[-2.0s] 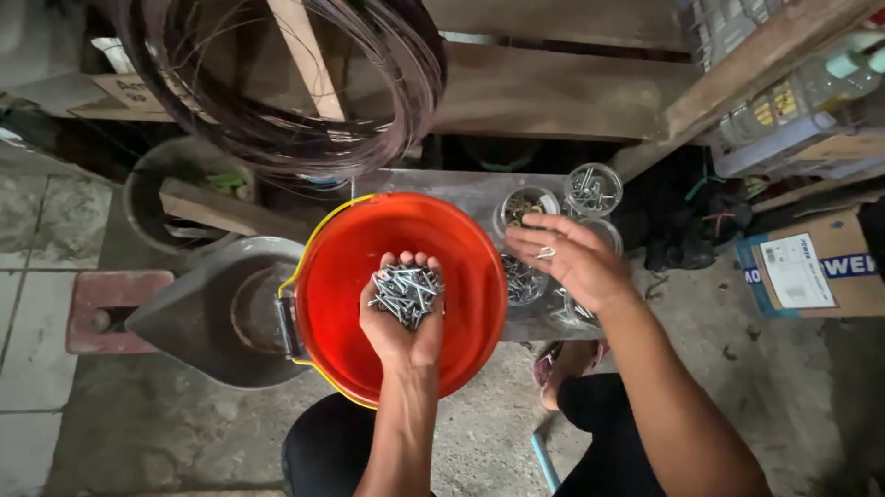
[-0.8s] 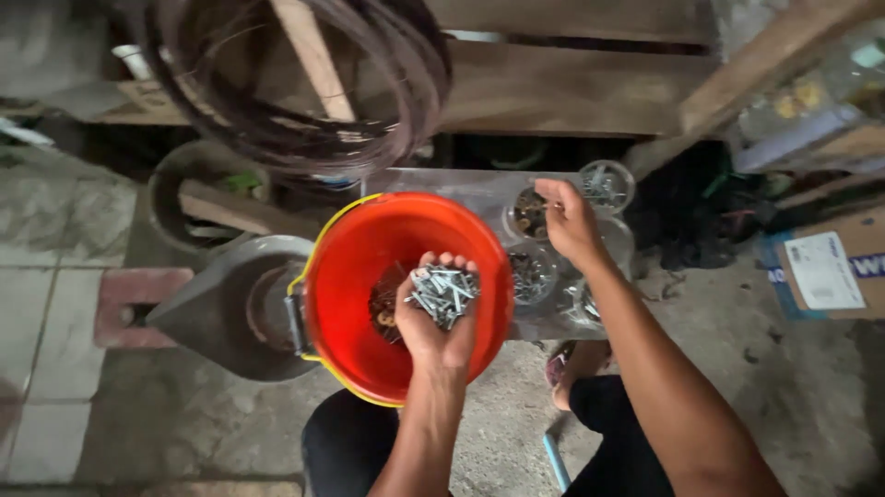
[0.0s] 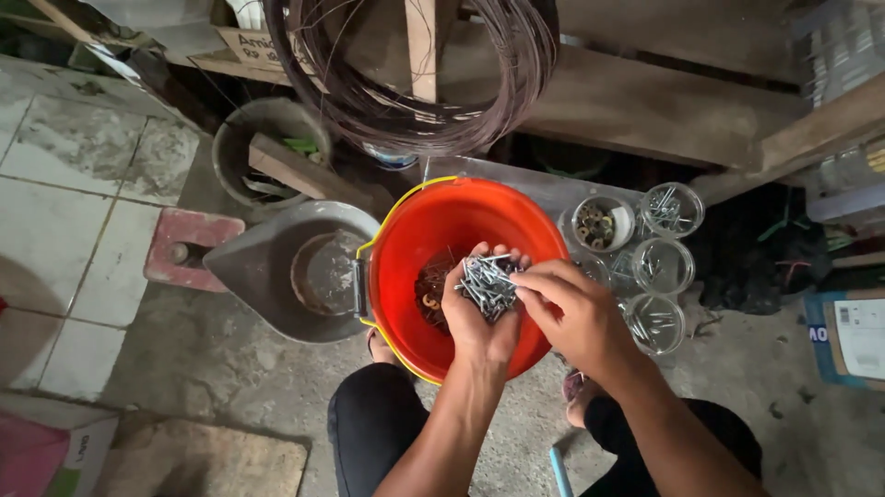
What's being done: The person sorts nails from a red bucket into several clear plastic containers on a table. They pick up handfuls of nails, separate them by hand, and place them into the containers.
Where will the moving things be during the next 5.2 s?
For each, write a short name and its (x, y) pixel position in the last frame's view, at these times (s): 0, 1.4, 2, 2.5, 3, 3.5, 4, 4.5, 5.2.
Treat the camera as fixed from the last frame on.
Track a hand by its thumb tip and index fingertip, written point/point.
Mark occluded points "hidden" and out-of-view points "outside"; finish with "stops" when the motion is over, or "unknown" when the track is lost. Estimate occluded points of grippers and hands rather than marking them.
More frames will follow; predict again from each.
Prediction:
silver nail: (506, 279) (662, 261) hidden hidden hidden hidden hidden hidden hidden
silver nail: hidden hidden hidden (502, 264) (558, 268) (682, 270) hidden hidden hidden
left hand: (467, 260)/(486, 247) (470, 264)/(489, 250) (482, 266)/(503, 251) (474, 269)/(496, 251) (476, 264)/(498, 251) (468, 263)/(489, 248) (470, 263)/(491, 249) (473, 263)/(494, 248) (463, 266)/(484, 250)
right hand: (515, 290)/(509, 280) (681, 265)/(673, 257) (527, 283)/(518, 259) (520, 266)/(507, 257) (581, 269)/(576, 257) (697, 271)/(692, 261) (618, 276)/(611, 266) (560, 288)/(557, 270) (516, 288)/(509, 278)

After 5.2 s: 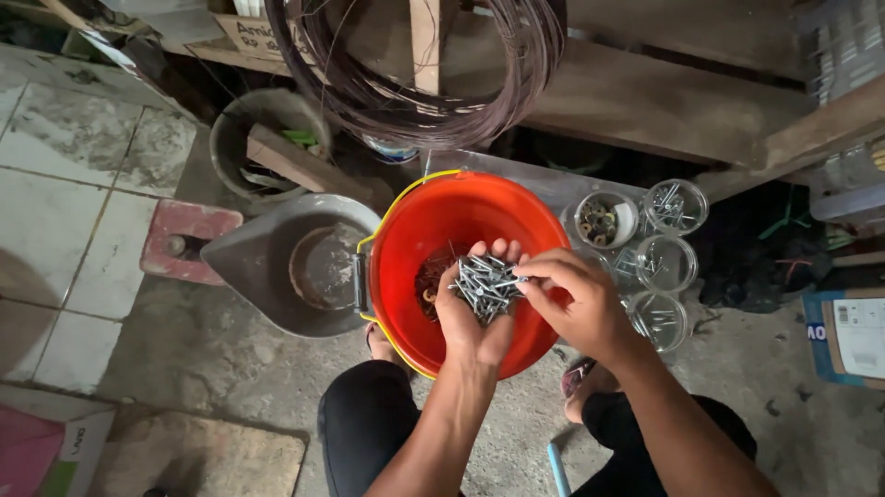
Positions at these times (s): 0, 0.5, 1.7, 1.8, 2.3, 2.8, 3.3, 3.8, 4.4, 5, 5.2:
few silver nails: (521, 279) hidden (526, 264) (527, 262) (537, 260) (582, 244) (630, 215) (615, 247) hidden hidden hidden
left hand: (464, 261)/(485, 244) (461, 260)/(483, 245) (460, 255)/(477, 242) (459, 256)/(476, 243) (457, 256)/(474, 243) (452, 258)/(470, 245) (450, 257)/(466, 244) (448, 257)/(465, 244) (449, 257)/(466, 245) (461, 255)/(477, 244) (460, 257)/(479, 245)
right hand: (517, 283)/(511, 273) (511, 286)/(503, 282) (536, 267)/(514, 255) (534, 266)/(511, 254) (524, 272)/(504, 250) (569, 256)/(556, 233) (637, 212)/(626, 204) (610, 241)/(593, 252) (655, 247)/(643, 253) (658, 254)/(653, 242) (571, 277)/(570, 266)

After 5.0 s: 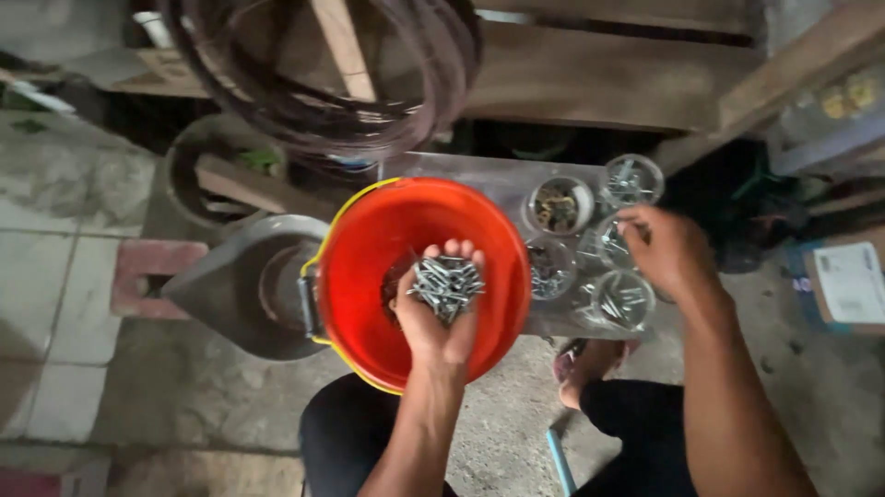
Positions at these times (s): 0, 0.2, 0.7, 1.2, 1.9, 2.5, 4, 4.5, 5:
handful of silver nails: (445, 284) (449, 283) (439, 286) (443, 285) (443, 286) (443, 287) (457, 282) (468, 283) (479, 283)
few silver nails: hidden hidden hidden (498, 254) (499, 249) (499, 244) (641, 236) (642, 226) hidden
left hand: (420, 260)/(435, 246) (421, 261)/(439, 246) (419, 267)/(437, 252) (415, 262)/(433, 250) (418, 264)/(435, 249) (415, 261)/(432, 250) (440, 261)/(446, 254) (450, 256)/(459, 251) (455, 254)/(473, 243)
right hand: (623, 231)/(618, 219) (529, 268)/(526, 258) (449, 301)/(440, 288) (493, 272)/(476, 249) (446, 276)/(437, 269) (508, 239)/(497, 230) (646, 228)/(644, 221) (650, 227)/(639, 224) (648, 221)/(646, 192)

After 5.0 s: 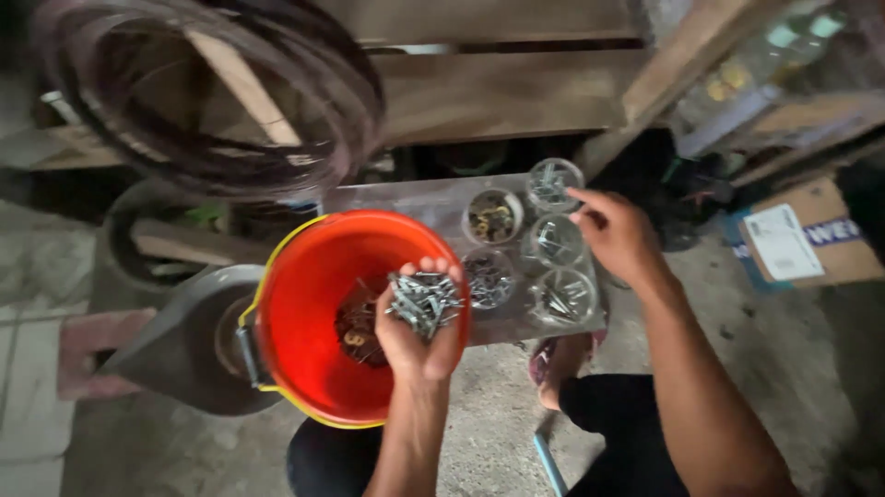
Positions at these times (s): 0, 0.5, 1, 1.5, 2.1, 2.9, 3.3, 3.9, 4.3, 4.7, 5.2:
handful of silver nails: (423, 301) (425, 305) (419, 308) (418, 303) (414, 304) (416, 303) (404, 297) (376, 307) (364, 300) (350, 300) (341, 299)
silver nail: hidden hidden (420, 282) (479, 226) (494, 192) hidden hidden hidden hidden hidden hidden
left hand: (396, 278)/(411, 264) (409, 281)/(422, 271) (393, 281)/(407, 270) (390, 280)/(405, 268) (387, 281)/(401, 268) (388, 280)/(403, 268) (371, 275)/(390, 265) (333, 285)/(364, 284) (315, 281)/(342, 280) (307, 280)/(321, 277) (296, 281)/(308, 278)
right hand: (573, 215)/(566, 189) (427, 305)/(415, 289) (426, 290)/(421, 272) (487, 229)/(471, 214) (494, 181)/(483, 184) (490, 282)/(487, 273) (462, 271)/(440, 254) (420, 274)/(394, 265) (409, 274)/(396, 260) (416, 298)/(402, 276) (417, 301)/(405, 278)

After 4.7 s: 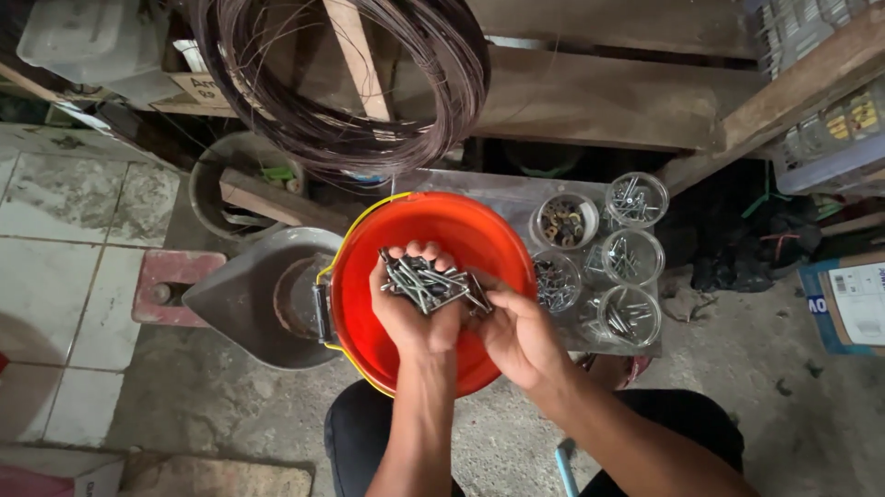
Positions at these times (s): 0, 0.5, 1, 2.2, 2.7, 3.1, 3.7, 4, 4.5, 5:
handful of silver nails: (423, 282) (414, 280) (413, 281) (409, 286) (410, 287) (433, 287) (439, 286) (441, 288) (437, 285) (431, 288)
few silver nails: (478, 294) (481, 299) (505, 298) hidden hidden hidden hidden hidden hidden hidden
few silver nails: hidden hidden hidden hidden hidden hidden hidden (462, 294) (474, 283) (570, 277)
left hand: (387, 255)/(401, 255) (376, 255)/(388, 254) (378, 257)/(387, 256) (372, 259)/(384, 260) (375, 261)/(388, 260) (399, 259)/(411, 259) (407, 260)/(421, 261) (414, 263)/(424, 261) (413, 260)/(423, 256) (402, 263)/(413, 260)
right hand: (485, 293)/(473, 268) (485, 295)/(474, 271) (508, 281)/(488, 273) (567, 264)/(551, 260) (644, 260)/(631, 249) (610, 242)/(602, 229) (475, 305)/(472, 292) (481, 294)/(475, 287) (493, 283)/(492, 271) (581, 278)/(570, 268)

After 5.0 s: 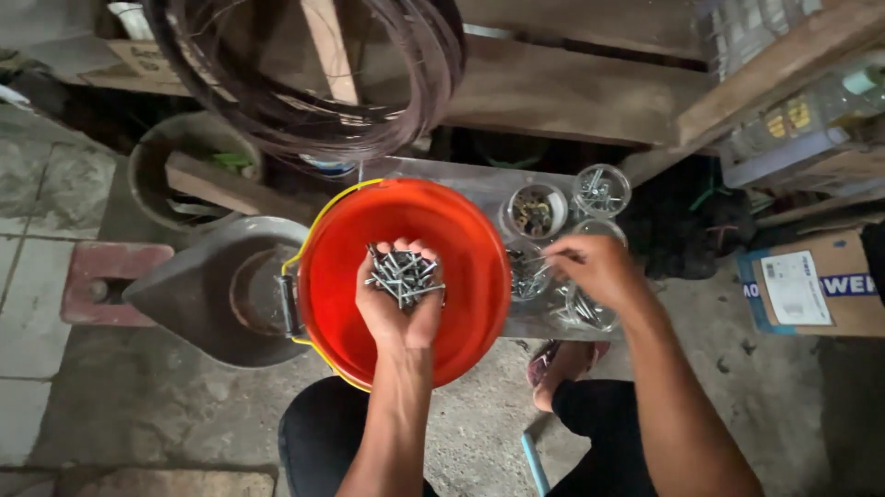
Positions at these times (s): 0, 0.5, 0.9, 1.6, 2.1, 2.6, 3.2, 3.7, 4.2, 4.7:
handful of silver nails: (404, 275) (411, 275) (416, 277) (427, 278) (406, 280) (402, 283) (407, 287) (407, 281) (411, 284) (418, 286)
few silver nails: hidden hidden hidden (441, 299) (484, 249) (478, 260) (464, 290) (453, 316) (464, 294) (464, 254)
left hand: (374, 249)/(386, 247) (383, 250)/(394, 247) (388, 251)/(399, 248) (401, 251)/(415, 249) (380, 255)/(390, 254) (376, 259)/(386, 260) (387, 258)/(398, 258) (389, 259)/(403, 261) (396, 262)/(408, 260) (398, 258)/(409, 257)
right hand: (551, 263)/(541, 254) (547, 258)/(539, 250) (611, 244)/(607, 225) (455, 298)/(448, 293) (480, 272)/(468, 232) (481, 238)/(472, 238) (428, 281)/(422, 271) (428, 321)/(404, 314) (421, 307)/(410, 294) (469, 236)/(457, 235)

